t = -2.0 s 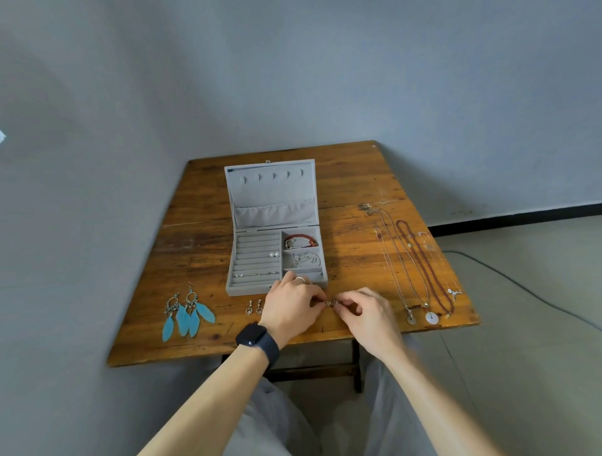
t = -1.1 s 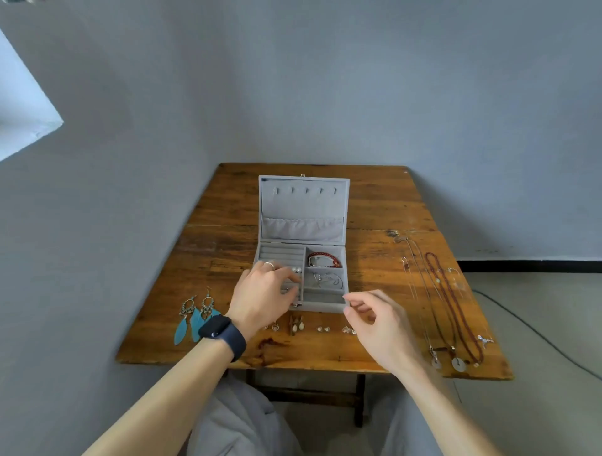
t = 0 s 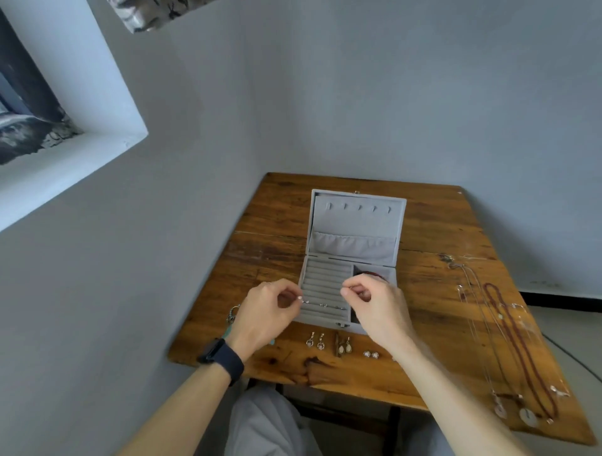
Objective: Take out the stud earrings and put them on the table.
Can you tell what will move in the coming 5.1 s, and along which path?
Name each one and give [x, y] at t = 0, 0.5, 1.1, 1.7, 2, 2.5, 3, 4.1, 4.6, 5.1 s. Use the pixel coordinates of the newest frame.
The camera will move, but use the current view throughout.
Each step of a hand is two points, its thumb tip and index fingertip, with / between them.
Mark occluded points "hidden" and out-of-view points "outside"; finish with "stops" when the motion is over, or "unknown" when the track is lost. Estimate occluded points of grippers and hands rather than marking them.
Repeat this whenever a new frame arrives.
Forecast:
large pearl stud earring: [300, 298] [295, 365] [297, 370] stops
large pearl stud earring: [342, 289] [316, 374] [306, 374] [305, 372] stops
small silver ball stud earring: [301, 304] [301, 304] [301, 304] [301, 304] [301, 304] [301, 304] [301, 304] [298, 303] [328, 370] [329, 380]
small silver ball stud earring: [306, 304] [306, 304] [306, 304] [306, 304] [306, 304] [306, 304] [306, 304] [324, 304] [347, 380] [341, 381]
left hand: [300, 299]/[303, 292] [294, 366]/[297, 355] [298, 371]/[297, 357] [301, 372]/[298, 357] [300, 371]/[299, 354] [299, 372]/[298, 353] [291, 298]/[295, 280] [299, 296]/[299, 296] [326, 373]/[327, 369] [326, 376]/[326, 374]
right hand: [345, 291]/[343, 286] [316, 380]/[320, 373] [306, 379]/[309, 369] [307, 379]/[309, 368] [307, 377]/[310, 367] [307, 380]/[312, 367] [318, 311]/[317, 302] [325, 301]/[324, 300] [351, 383]/[350, 381] [345, 389]/[347, 382]

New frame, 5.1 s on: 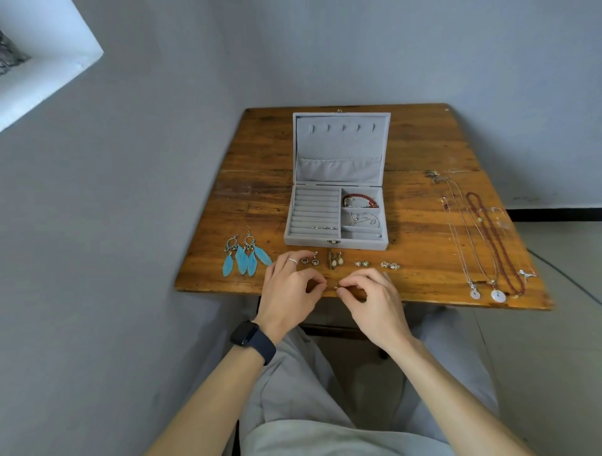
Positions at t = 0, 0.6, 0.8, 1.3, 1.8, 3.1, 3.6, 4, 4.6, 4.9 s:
tiny thin stud earring: [313, 228] [313, 228] [313, 228] [313, 228] [315, 225] [290, 230] [349, 276] [352, 283] stops
tiny thin stud earring: [317, 228] [317, 228] [317, 228] [317, 228] [320, 226] [317, 229] [369, 286] [363, 284] stops
left hand: [323, 283]/[323, 281] [324, 282]/[325, 278] [324, 284]/[324, 278] [306, 228]/[307, 216] [312, 219]/[315, 217] [289, 228]/[289, 227] [348, 276]/[346, 273] [350, 281]/[349, 280] stops
right hand: [341, 291]/[342, 286] [337, 289]/[339, 283] [339, 292]/[340, 283] [337, 235]/[336, 227] [319, 224]/[319, 218] [315, 224]/[314, 222] [375, 292]/[373, 290] [367, 288]/[365, 287] [365, 292]/[366, 286] [367, 294]/[368, 286]

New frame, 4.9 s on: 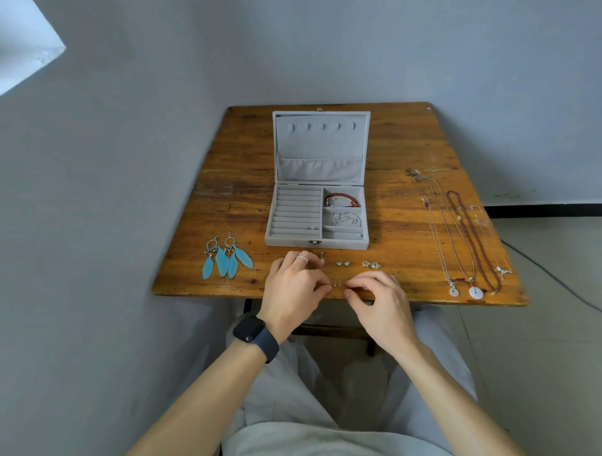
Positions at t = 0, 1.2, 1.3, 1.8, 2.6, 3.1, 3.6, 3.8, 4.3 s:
small crystal stud earring: [308, 228] [310, 226] [309, 227] [279, 221] [299, 226] [363, 281] stops
small crystal stud earring: [312, 228] [314, 227] [315, 228] [313, 231] [363, 247] [384, 275] [370, 284] stops
left hand: [330, 282]/[328, 279] [302, 219]/[303, 217] [303, 220]/[304, 217] [278, 220]/[276, 218] [297, 228]/[296, 220] [364, 275]/[364, 271] [367, 279]/[361, 279] stops
right hand: [348, 294]/[349, 286] [315, 228]/[316, 218] [315, 227]/[314, 218] [311, 225]/[312, 222] [363, 249]/[362, 247] [387, 281]/[384, 273] [372, 289]/[373, 283] [371, 288]/[371, 282] [370, 287]/[369, 273]

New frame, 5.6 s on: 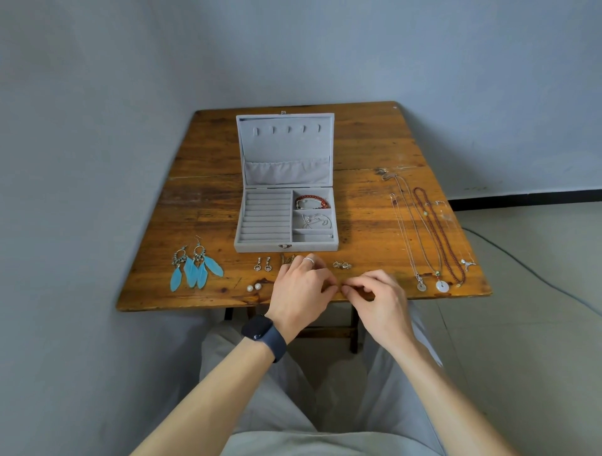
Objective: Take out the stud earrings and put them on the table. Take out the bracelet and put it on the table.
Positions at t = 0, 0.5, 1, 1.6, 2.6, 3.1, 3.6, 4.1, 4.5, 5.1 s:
red beaded bracelet: [311, 201] [311, 201] [311, 201] [311, 201] [311, 201] [316, 202] [363, 192] stops
pale bracelet with red beads: [308, 204] [308, 204] [308, 204] [300, 204] [366, 190] [407, 216] [426, 219] [446, 214] [438, 217] [378, 209]
left hand: [337, 279]/[336, 279] [338, 281]/[336, 278] [300, 233]/[300, 219] [273, 210]/[277, 191] [293, 195]/[298, 197] [302, 192]/[304, 194] [360, 174]/[358, 176] [352, 177]/[346, 180] [416, 217]/[431, 196] [361, 203]/[362, 204]
right hand: [345, 290]/[345, 283] [347, 291]/[348, 282] [345, 241]/[344, 232] [299, 205]/[298, 203] [379, 181]/[369, 172] [407, 211]/[404, 199] [436, 219]/[428, 207] [449, 214]/[443, 202] [449, 215]/[440, 204] [394, 206]/[390, 203]

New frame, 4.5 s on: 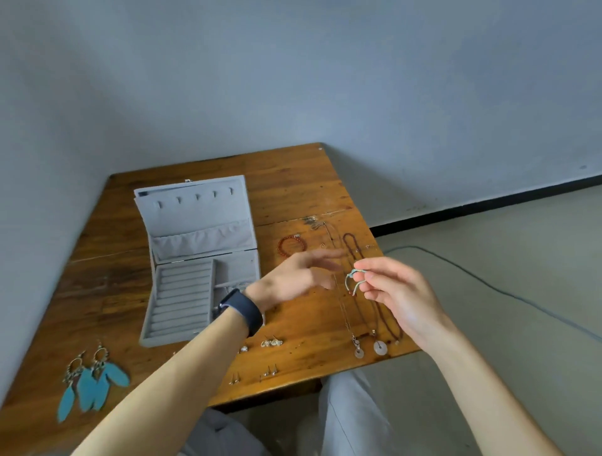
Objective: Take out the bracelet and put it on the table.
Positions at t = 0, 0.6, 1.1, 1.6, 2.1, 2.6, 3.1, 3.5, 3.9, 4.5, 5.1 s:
pale bracelet with red beads: [355, 282] [301, 273] [293, 267] stops
silver curved bar chain bracelet: [244, 292] [244, 292] [244, 292] [244, 292] [244, 292] [244, 292] [240, 289] [243, 286] [248, 274] [250, 277] [261, 278]
silver charm chain bracelet: [231, 294] [231, 294] [231, 294] [231, 294] [231, 294] [231, 294] [231, 294] [231, 294] [235, 297] [242, 304] [249, 297]
left hand: [336, 281]/[350, 254] [285, 266]/[287, 265] [278, 254]/[277, 257] [237, 255]/[243, 246] [204, 294]/[212, 279] [203, 299]/[212, 275] [203, 298]/[210, 274] [212, 286]/[214, 276] [207, 286]/[215, 278] [211, 285]/[223, 274] [212, 288]/[223, 277]
right hand: [368, 276]/[355, 267] [318, 266]/[314, 262] [310, 263]/[311, 256] [303, 272]/[299, 263] [249, 293]/[248, 285] [242, 277]/[249, 273] [239, 278]/[245, 273] [244, 283]/[248, 267] [246, 260]/[247, 264] [254, 257]/[250, 263] [267, 259]/[263, 265]

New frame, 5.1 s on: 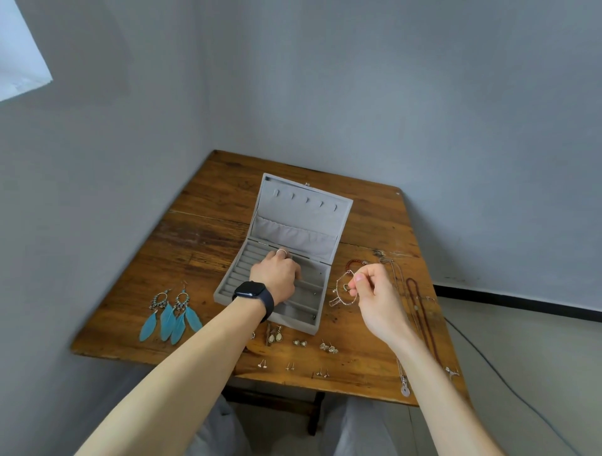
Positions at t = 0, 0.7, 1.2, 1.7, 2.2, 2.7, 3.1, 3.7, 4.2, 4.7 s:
silver curved bar chain bracelet: [346, 288] [359, 289] [375, 305] [380, 321] [380, 338] [393, 337] [379, 322] [373, 317] [381, 317] hidden
silver charm chain bracelet: [335, 300] [345, 305] [318, 287] [296, 303] [302, 300] [302, 300] [302, 300] [302, 300] [302, 300] [302, 291]
left hand: [290, 278]/[300, 273] [351, 300]/[348, 294] [318, 269]/[318, 274] [305, 290]/[300, 288] [297, 278]/[305, 275] [322, 290]/[337, 259] [364, 308]/[358, 308] [360, 292]/[355, 286] [257, 283]/[264, 261] [258, 281]/[259, 258]
right hand: [361, 274]/[354, 277] [376, 273]/[369, 277] [384, 298]/[381, 296] [387, 303]/[384, 304] [384, 319]/[383, 320] [391, 317]/[387, 309] [393, 314]/[396, 311] [382, 310]/[383, 306] [313, 292]/[310, 285] [303, 285]/[301, 290]

